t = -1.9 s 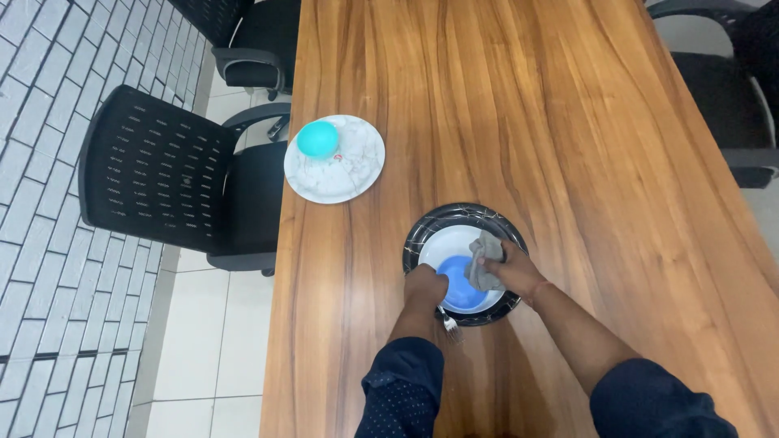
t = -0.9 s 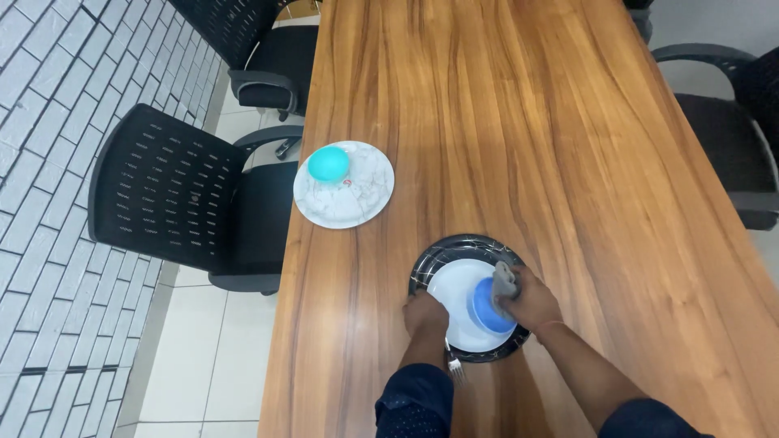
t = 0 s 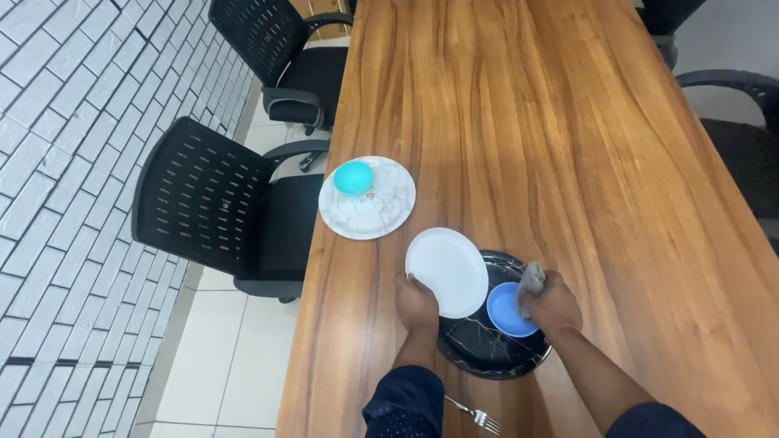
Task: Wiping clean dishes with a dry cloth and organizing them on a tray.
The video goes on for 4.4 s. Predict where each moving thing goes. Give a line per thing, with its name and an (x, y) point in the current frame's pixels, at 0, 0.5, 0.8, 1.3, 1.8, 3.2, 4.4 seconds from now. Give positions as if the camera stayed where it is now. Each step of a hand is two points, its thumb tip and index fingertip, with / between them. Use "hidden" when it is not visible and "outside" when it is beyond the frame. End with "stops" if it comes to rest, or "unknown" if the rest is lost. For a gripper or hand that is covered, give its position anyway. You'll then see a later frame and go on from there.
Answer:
grey cloth: (531, 286) (460, 236) (454, 242) (401, 206) (400, 199) (378, 235) (400, 295)
small white plate: (447, 273) (475, 277) (415, 250) (383, 254) (331, 246) (311, 245) (351, 279)
left hand: (410, 276)/(405, 272) (428, 257)/(433, 258) (388, 246)/(393, 248) (360, 236)/(367, 230) (321, 245)/(336, 246) (271, 227)/(278, 232) (314, 278)/(317, 280)
right hand: (521, 294)/(542, 277) (460, 269)/(443, 250) (465, 258)/(452, 239) (407, 223)/(394, 201) (412, 191)/(409, 176) (380, 208)/(374, 206) (387, 279)/(398, 266)

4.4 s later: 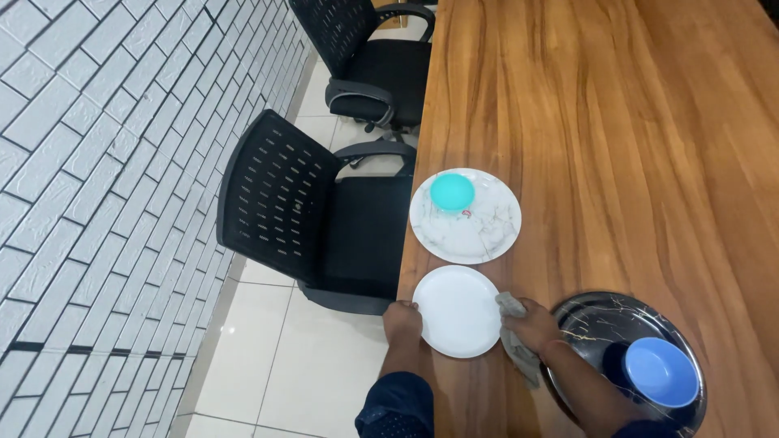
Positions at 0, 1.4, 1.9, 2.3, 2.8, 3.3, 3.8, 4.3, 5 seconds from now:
grey cloth: (516, 338) (534, 313) (621, 297) (659, 358) outside outside outside outside outside
metal fork: outside outside outside outside outside outside (577, 432) (555, 419) (551, 425)
left hand: (414, 304)/(415, 307) (454, 277)/(443, 272) (619, 298)/(610, 281) (648, 338)/(639, 320) (631, 410)/(614, 393) outside outside outside outside
right hand: (503, 319)/(512, 303) (524, 292)/(534, 278) (623, 308)/(613, 285) (667, 365)/(656, 321) (669, 437)/(652, 396) outside outside outside outside

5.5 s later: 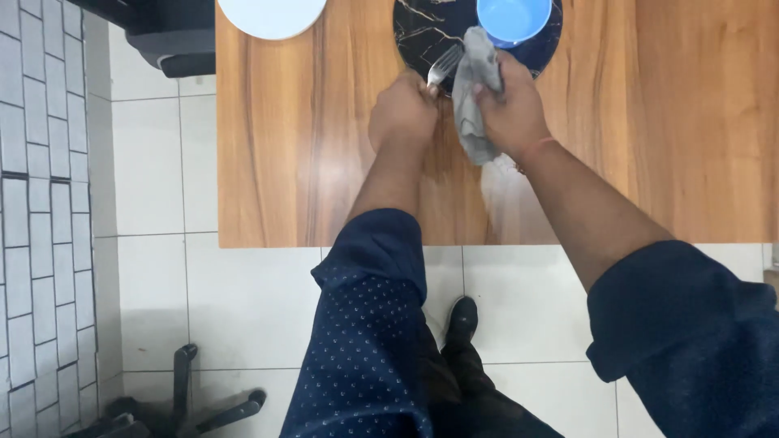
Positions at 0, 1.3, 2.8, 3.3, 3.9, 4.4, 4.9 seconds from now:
grey cloth: (475, 97) outside outside outside outside outside outside
metal fork: (435, 79) outside hidden outside outside outside outside
left hand: (431, 88)/(424, 93) outside outside outside outside outside outside
right hand: (476, 90)/(481, 56) outside outside outside outside outside outside

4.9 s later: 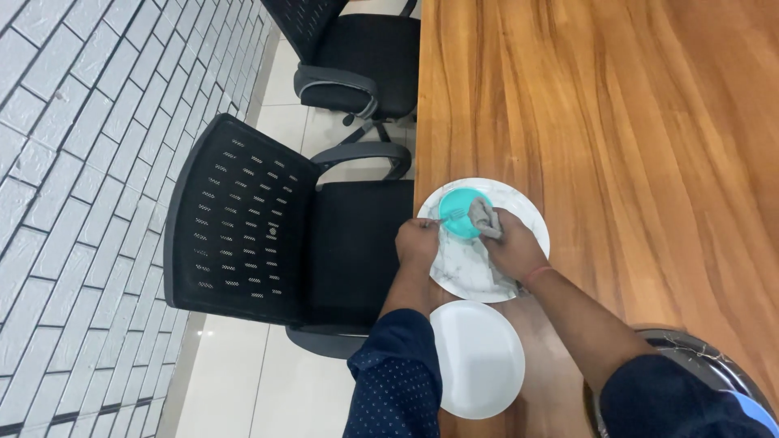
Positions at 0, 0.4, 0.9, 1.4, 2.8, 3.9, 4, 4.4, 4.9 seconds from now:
grey cloth: (486, 223) (499, 229) (518, 291) (637, 436) outside outside outside outside outside
blue bowl: (752, 415) (752, 415) (752, 415) (752, 415) (754, 424) outside outside outside outside
left hand: (437, 225)/(435, 229) (431, 225)/(408, 229) (516, 289)/(513, 277) (618, 418)/(608, 384) outside/(740, 435) outside outside outside outside
right hand: (482, 236)/(484, 215) (489, 236)/(494, 218) (514, 316)/(530, 268) outside outside outside outside outside outside

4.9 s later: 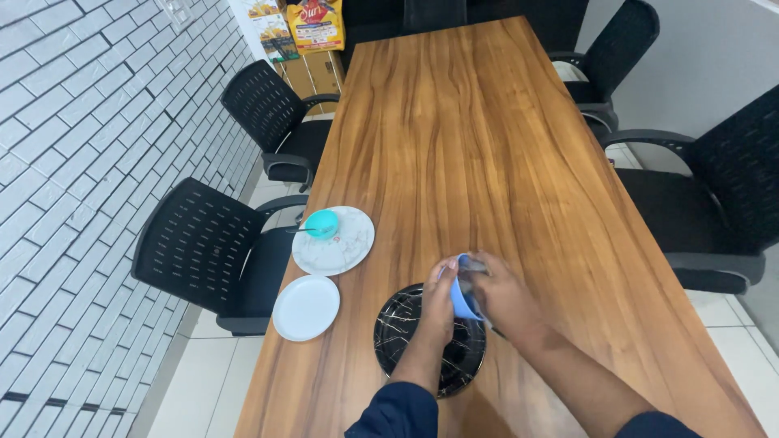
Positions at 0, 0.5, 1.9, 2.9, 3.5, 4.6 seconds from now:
grey cloth: (473, 282) (498, 345) (489, 359) (500, 302) (473, 299) (373, 241)
blue bowl: (464, 290) (462, 290) (366, 354) (382, 332) stops
black marbled plate: (430, 339) (430, 339) (434, 341) (434, 253) (413, 261) (423, 234)
left hand: (448, 262)/(457, 257) (468, 275)/(467, 264) (346, 344)/(357, 344) (367, 334)/(365, 332) (381, 284)/(387, 277) (376, 255)/(384, 249)
right hand: (476, 282)/(464, 270) (470, 300)/(467, 297) (472, 333)/(486, 341) (487, 270)/(483, 273) (463, 263)/(463, 269) (384, 265)/(371, 232)

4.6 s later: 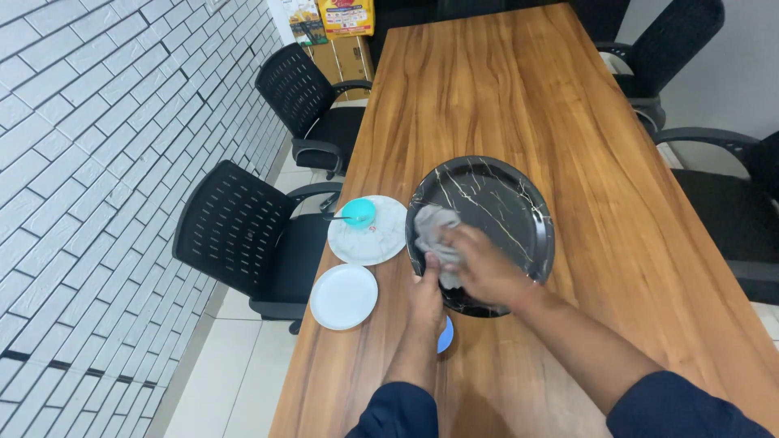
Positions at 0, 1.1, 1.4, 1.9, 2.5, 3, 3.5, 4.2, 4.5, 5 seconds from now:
grey cloth: (438, 240) (506, 230) (456, 200) (459, 247) (452, 234) (481, 240) (556, 327) (662, 323) (709, 320) (725, 310)
black marbled plate: (480, 235) (435, 228) (448, 248) (401, 242) (435, 232) (465, 244) (493, 239) (583, 255) (622, 262) (647, 259)
left hand: (435, 254)/(440, 249) (407, 259)/(398, 253) (450, 265)/(462, 280) (457, 255)/(483, 273) (450, 253)/(461, 273) (474, 262)/(484, 262) (433, 254)/(427, 265) (514, 269)/(523, 260) (559, 277)/(555, 269) (585, 274)/(579, 269)
right hand: (448, 266)/(438, 231) (507, 260)/(520, 228) (469, 231)/(474, 198) (468, 275)/(474, 253) (456, 269)/(463, 246) (482, 275)/(490, 251) (570, 284)/(562, 295) (657, 288)/(662, 274) (699, 288)/(701, 277) (716, 280)/(719, 274)

